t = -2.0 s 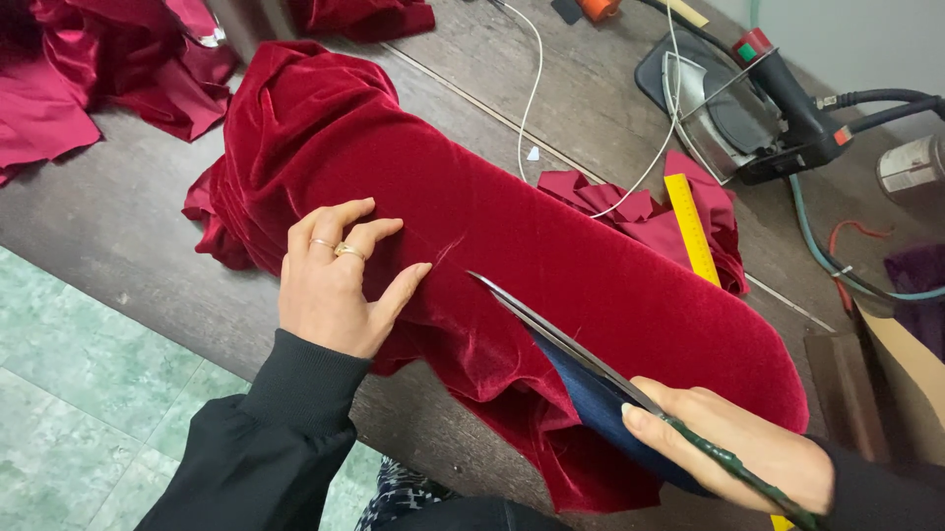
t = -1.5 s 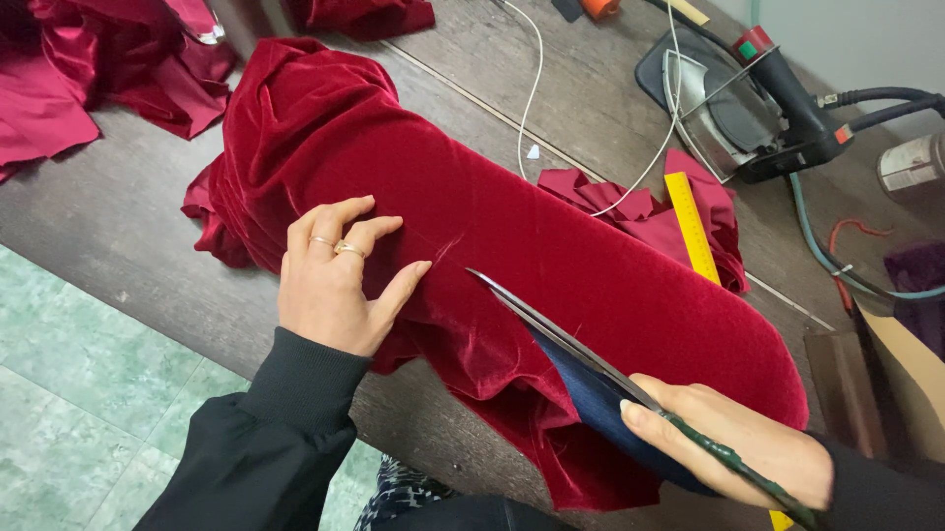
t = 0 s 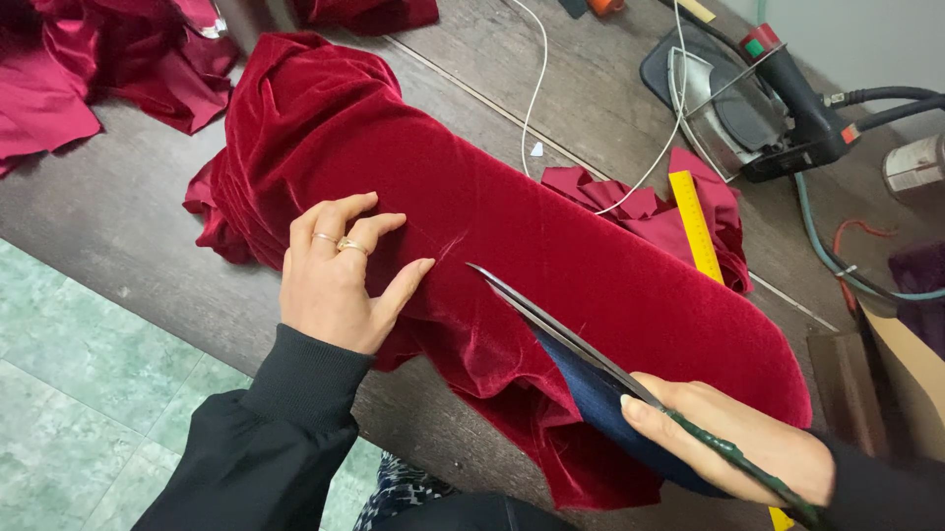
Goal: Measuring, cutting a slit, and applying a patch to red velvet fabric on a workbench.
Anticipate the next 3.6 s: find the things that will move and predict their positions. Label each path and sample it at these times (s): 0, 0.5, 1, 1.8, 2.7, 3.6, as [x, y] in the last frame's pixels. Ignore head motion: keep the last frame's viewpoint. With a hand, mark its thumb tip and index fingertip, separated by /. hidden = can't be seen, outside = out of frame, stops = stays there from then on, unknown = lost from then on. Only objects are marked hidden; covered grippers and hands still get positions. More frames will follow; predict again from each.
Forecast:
green-handled tailor's scissors: [635, 388] [636, 390] [634, 389] [635, 389] [828, 440] [832, 374]
red velvet garment with slit: [490, 254] [490, 254] [490, 254] [490, 254] [490, 254] [511, 273]
left hand: [427, 260]/[398, 219] [426, 260]/[397, 219] [427, 259]/[396, 218] [428, 258]/[396, 218] [411, 273]/[390, 222] [375, 341]/[340, 312]
right hand: [621, 406]/[614, 432] [623, 407]/[617, 437] [622, 408]/[617, 436] [621, 408]/[618, 434] [785, 462]/[826, 454] [640, 511]/[631, 486]

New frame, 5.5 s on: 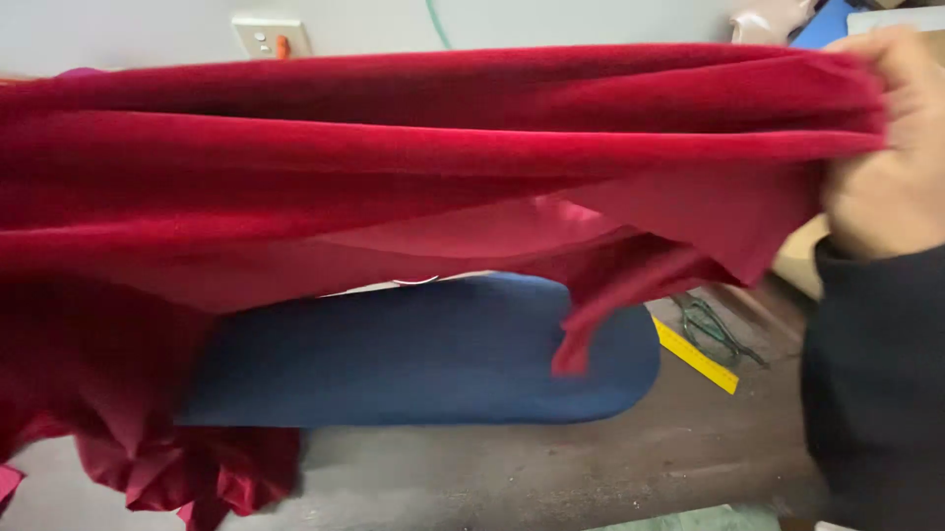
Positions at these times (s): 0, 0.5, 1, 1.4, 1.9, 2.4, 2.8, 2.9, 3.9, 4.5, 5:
red velvet garment with slit: [399, 184] [404, 381] [413, 358] [445, 328] [440, 314] [457, 310] [434, 308] [419, 308] [382, 389] [406, 355] [389, 379]
right hand: [819, 94]/[820, 81] [733, 312]/[717, 305] [668, 303]/[651, 307] [631, 331]/[629, 320] [628, 278]/[641, 292] [605, 272]/[601, 275] [599, 249]/[600, 261] [594, 239]/[593, 248] [660, 248]/[660, 240] [672, 377]/[673, 372] [668, 316]/[661, 299]

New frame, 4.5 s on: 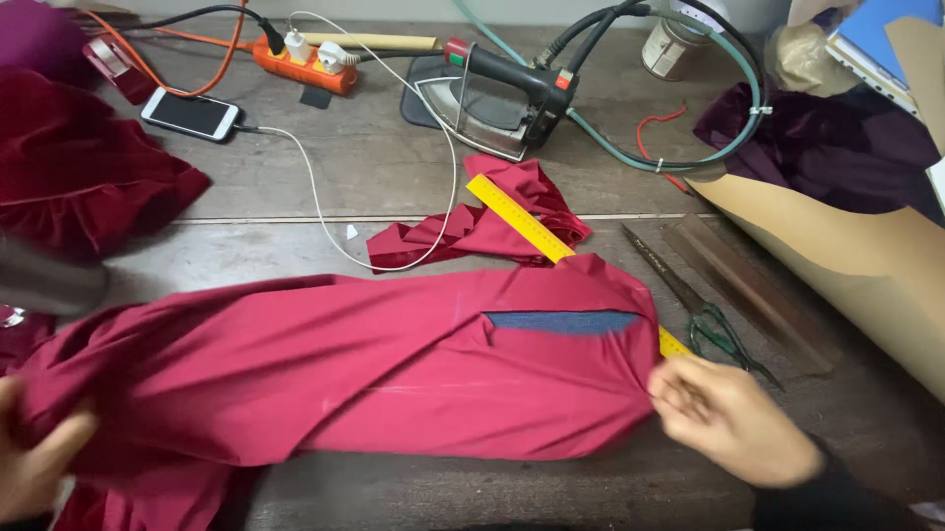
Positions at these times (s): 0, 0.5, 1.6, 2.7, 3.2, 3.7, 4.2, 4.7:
red velvet garment with slit: [354, 369] [353, 375] [369, 366] [379, 383] [384, 368] [375, 384] [397, 368] [397, 362]
left hand: [93, 412]/[47, 390] [126, 381]/[48, 352] unknown
right hand: [659, 415]/[661, 411] [665, 339]/[659, 316] [713, 388]/[722, 397] [764, 354]/[779, 369] [742, 325]/[751, 340] [710, 370]/[720, 376] [683, 340]/[685, 343] [613, 292]/[616, 290]

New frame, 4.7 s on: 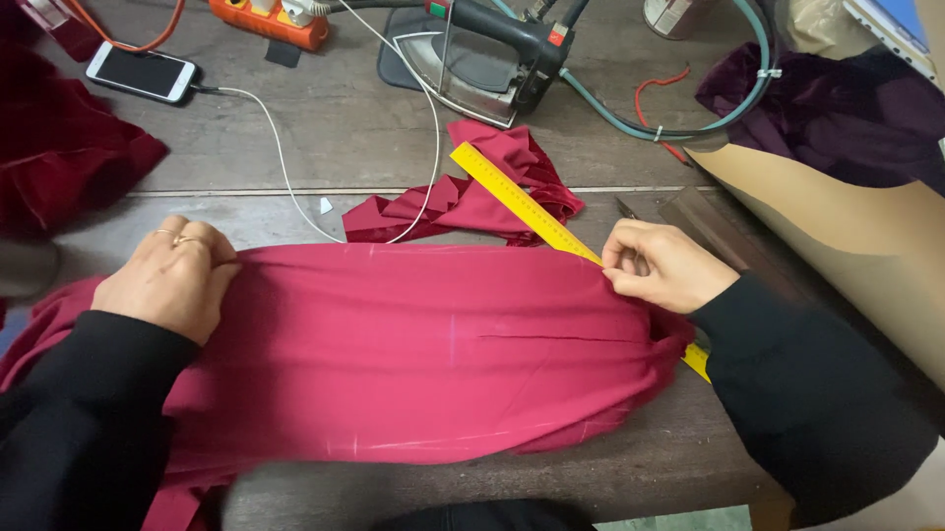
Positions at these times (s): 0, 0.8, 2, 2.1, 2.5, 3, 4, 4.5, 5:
red velvet garment with slit: [376, 354] [364, 346] [360, 341] [359, 339] [360, 343] [358, 338] [355, 343] [329, 351] [329, 351]
left hand: [236, 269]/[226, 258] [369, 422]/[363, 402] [401, 440]/[365, 420] [410, 377]/[384, 361] [416, 341]/[414, 315] [427, 371]/[431, 338] [479, 376]/[498, 331] [464, 379]/[475, 341] unknown
right hand: [612, 277]/[615, 275] [614, 412]/[626, 388] [644, 416]/[645, 390] [639, 330]/[636, 321] [628, 323]/[627, 312] [654, 372]/[662, 376] [633, 352]/[627, 340] [538, 307]/[514, 289] [300, 91]/[300, 93]

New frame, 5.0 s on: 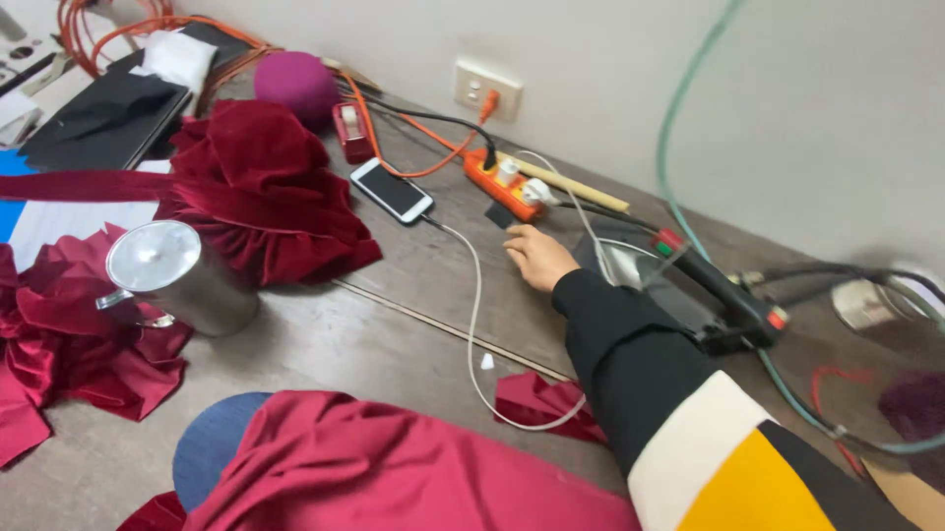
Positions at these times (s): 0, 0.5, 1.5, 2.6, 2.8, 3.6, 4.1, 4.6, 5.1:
small black fabric patch: [501, 215] [510, 260] outside outside outside outside outside outside outside
right hand: [509, 250]/[505, 249] [531, 261]/[515, 269] outside outside outside outside outside outside outside

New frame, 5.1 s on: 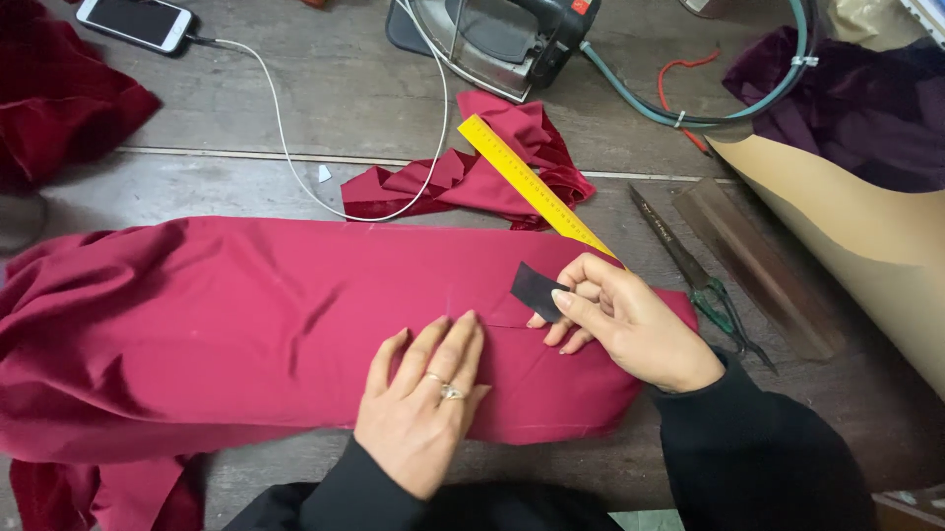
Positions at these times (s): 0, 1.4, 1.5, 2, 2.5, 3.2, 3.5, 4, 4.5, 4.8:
small black fabric patch: [539, 292] [470, 357] [465, 336] [443, 308] [440, 315] [443, 308] [449, 291] [456, 320] stops
left hand: [483, 376]/[481, 326] [454, 362]/[444, 381] [447, 340]/[438, 360] [421, 312]/[417, 331] [417, 324]/[410, 338] [419, 319]/[415, 331] [427, 302]/[421, 317] [436, 327]/[429, 337] stops
right hand: [554, 298]/[563, 306] [487, 359]/[499, 366] [480, 339]/[494, 346] [476, 312]/[470, 312] [470, 315]/[470, 321] [476, 309]/[473, 315] [479, 291]/[479, 294] [486, 319]/[487, 326] stops

